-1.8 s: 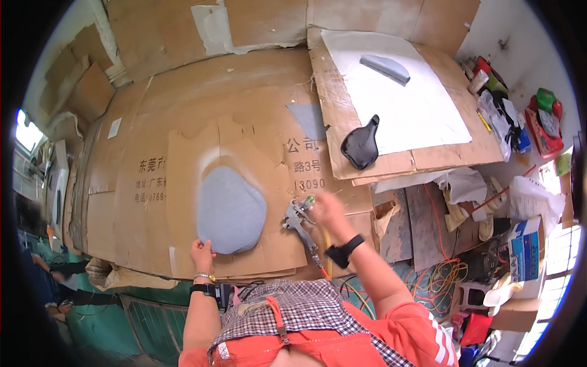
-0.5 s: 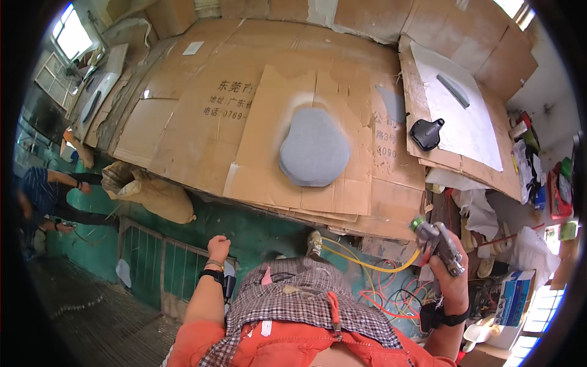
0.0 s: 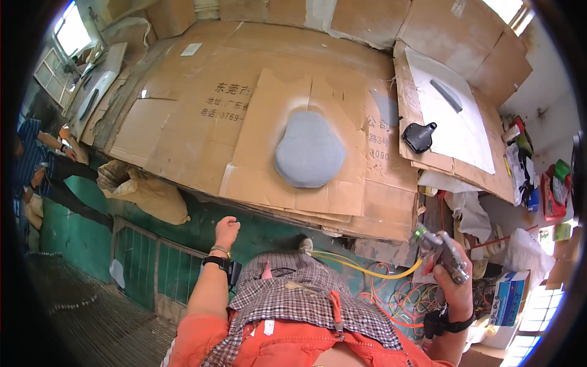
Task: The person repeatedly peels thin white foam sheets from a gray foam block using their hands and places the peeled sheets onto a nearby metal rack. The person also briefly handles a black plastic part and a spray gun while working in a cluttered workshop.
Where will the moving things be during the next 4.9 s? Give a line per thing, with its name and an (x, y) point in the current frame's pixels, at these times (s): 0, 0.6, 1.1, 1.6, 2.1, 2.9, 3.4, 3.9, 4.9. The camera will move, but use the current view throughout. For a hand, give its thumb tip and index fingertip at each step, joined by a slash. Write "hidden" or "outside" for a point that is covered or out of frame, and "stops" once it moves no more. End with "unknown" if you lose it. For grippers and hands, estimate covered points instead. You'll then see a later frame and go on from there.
metal spray gun: (445, 252) (447, 242) (443, 240) (450, 237) (449, 241) (451, 231) (431, 237) (430, 248) (429, 273)
thin pale foam sheet: (310, 149) (310, 149) (310, 149) (310, 149) (311, 149) (311, 149) (313, 149) (238, 150) (188, 175)
left hand: (239, 224)/(236, 220) (244, 222)/(241, 218) (270, 193)/(270, 189) (286, 174)/(278, 169) (283, 175)/(281, 174) (282, 172)/(279, 170) (281, 170)/(281, 171) (215, 149)/(213, 150) (183, 178)/(180, 166)
right hand: (434, 268)/(439, 237) (438, 254)/(442, 226) (437, 255)/(438, 226) (441, 253)/(442, 226) (444, 258)/(442, 230) (449, 243)/(446, 222) (428, 251)/(427, 225) (426, 263)/(425, 235) (422, 287)/(427, 255)

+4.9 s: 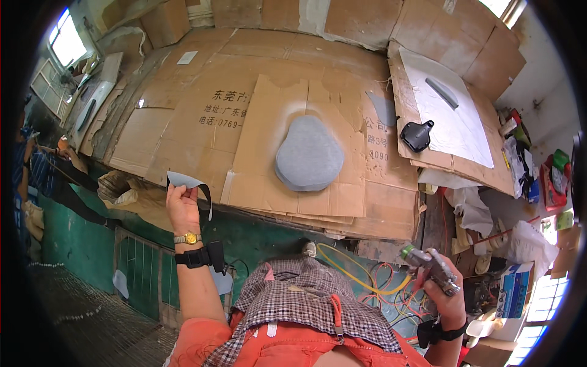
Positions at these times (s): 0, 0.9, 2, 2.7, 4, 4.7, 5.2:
metal spray gun: (433, 268) (437, 256) (409, 212) (245, 282) (332, 247) (353, 229) (287, 270)
thin pale foam sheet: (189, 183) (207, 190) (193, 259) (190, 299) (191, 275) stops
thin pale foam sheet: (309, 153) (309, 153) (309, 153) (309, 153) (309, 153) (272, 166) (223, 291)
left hand: (183, 186)/(179, 175) (187, 192)/(182, 177) (183, 275)/(175, 275) (191, 308)/(188, 309) (283, 184)/(276, 178) (250, 178)/(251, 174) (227, 306)/(221, 298)
right hand: (427, 282)/(429, 250) (428, 273)/(432, 241) (406, 231)/(400, 214) (251, 297)/(246, 279) (333, 261)/(329, 243) (353, 241)/(349, 225) (291, 280)/(285, 268)

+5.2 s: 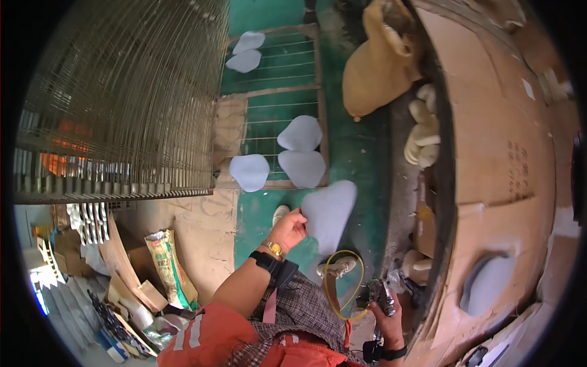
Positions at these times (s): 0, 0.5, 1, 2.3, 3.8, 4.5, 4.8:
metal spray gun: (381, 295) (322, 250) (329, 242) outside outside stops
thin pale foam sheet: (328, 213) (245, 133) (252, 130) hidden hidden hidden hidden
thin pale foam sheet: (487, 284) (487, 284) (487, 284) (487, 284) (489, 282) (495, 290) (499, 298)
left hand: (305, 219)/(312, 206) (238, 143)/(237, 138) (281, 169)/(278, 166) (408, 183)/(410, 174) (467, 248)/(471, 240) (476, 254)/(476, 253) (486, 264)/(484, 263)
right hand: (371, 304)/(381, 290) (314, 259)/(324, 246) (321, 250)/(332, 238) outside outside stops

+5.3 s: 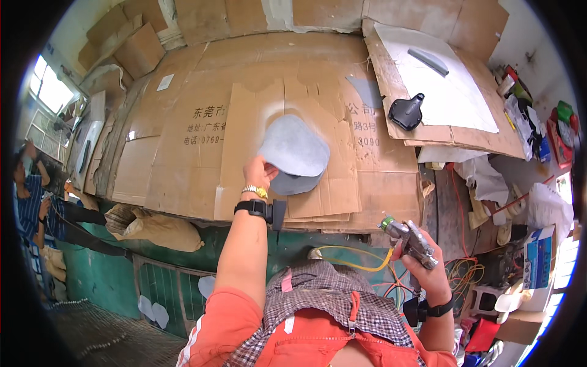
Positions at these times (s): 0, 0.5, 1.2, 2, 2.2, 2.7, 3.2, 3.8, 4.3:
metal spray gun: (411, 241) (403, 244) (404, 269) (391, 250) (406, 251) (402, 267) (411, 277) (430, 243) (297, 243)
thin pale foam sheet: (294, 147) (281, 145) (179, 214) (171, 227) (169, 229) (181, 226) (189, 219) (183, 217) (182, 263)
left hand: (266, 158)/(270, 158) (260, 143)/(259, 144) (169, 216)/(165, 204) (171, 226)/(166, 215) (170, 229)/(165, 217) (173, 231)/(169, 218) (177, 224)/(174, 213) (181, 224)/(176, 214) (191, 280)/(184, 274)
right hand: (402, 259)/(407, 227) (393, 259)/(397, 229) (398, 287)/(399, 250) (377, 275)/(391, 231) (389, 272)/(404, 230) (387, 289)/(400, 242) (401, 298)/(409, 255) (420, 265)/(427, 226) (300, 258)/(297, 248)

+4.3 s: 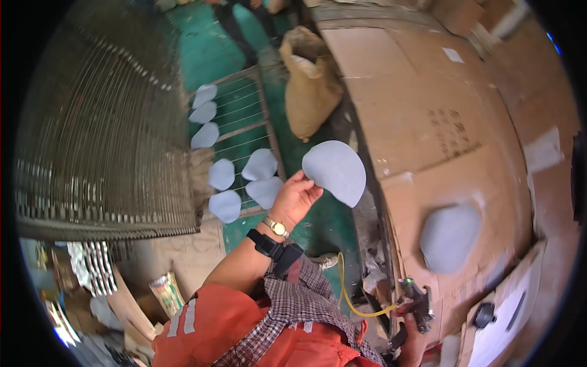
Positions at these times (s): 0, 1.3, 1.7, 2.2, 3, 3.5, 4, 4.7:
metal spray gun: (417, 304) (307, 220) (292, 220) (303, 218) (292, 218) (294, 218) (297, 220) (301, 224)
thin pale foam sheet: (221, 174) (221, 174) (221, 174) (221, 174) (218, 179) (212, 185) stops
thin pale foam sheet: (336, 171) (256, 152) (228, 143) (246, 140) stops
thin pale foam sheet: (225, 206) (225, 206) (225, 206) (225, 206) (225, 206) (225, 206) (230, 219) (224, 217)
left hand: (311, 181)/(313, 169) (254, 159)/(256, 161) (224, 142)/(224, 141) (261, 153)/(262, 151) (205, 193)/(200, 194) (206, 199)/(203, 196) (219, 224)/(221, 229) (211, 215)/(209, 216)
right hand: (407, 313)/(408, 302) (299, 224)/(309, 219) (286, 225)/(294, 218) (296, 222)/(305, 217) (287, 221)/(293, 218) (291, 222)/(295, 217) (294, 225)/(298, 219) (297, 228)/(302, 224)

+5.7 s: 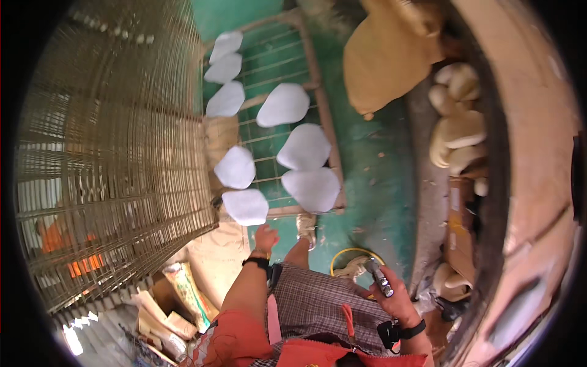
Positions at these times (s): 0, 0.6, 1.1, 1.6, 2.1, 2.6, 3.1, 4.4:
metal spray gun: (379, 277) hidden hidden outside (456, 359) (369, 289) (351, 254) (330, 249)
thin pale foam sheet: (515, 312) (515, 312) (515, 312) (519, 303) (426, 289) (251, 144) (232, 128) (232, 128)
left hand: (276, 230)/(270, 225) (333, 206)/(332, 207) (493, 280)/(494, 273) (516, 285)/(517, 281) (404, 310)/(416, 288) (242, 153)/(238, 147) (234, 141)/(230, 138) (264, 184)/(260, 171)

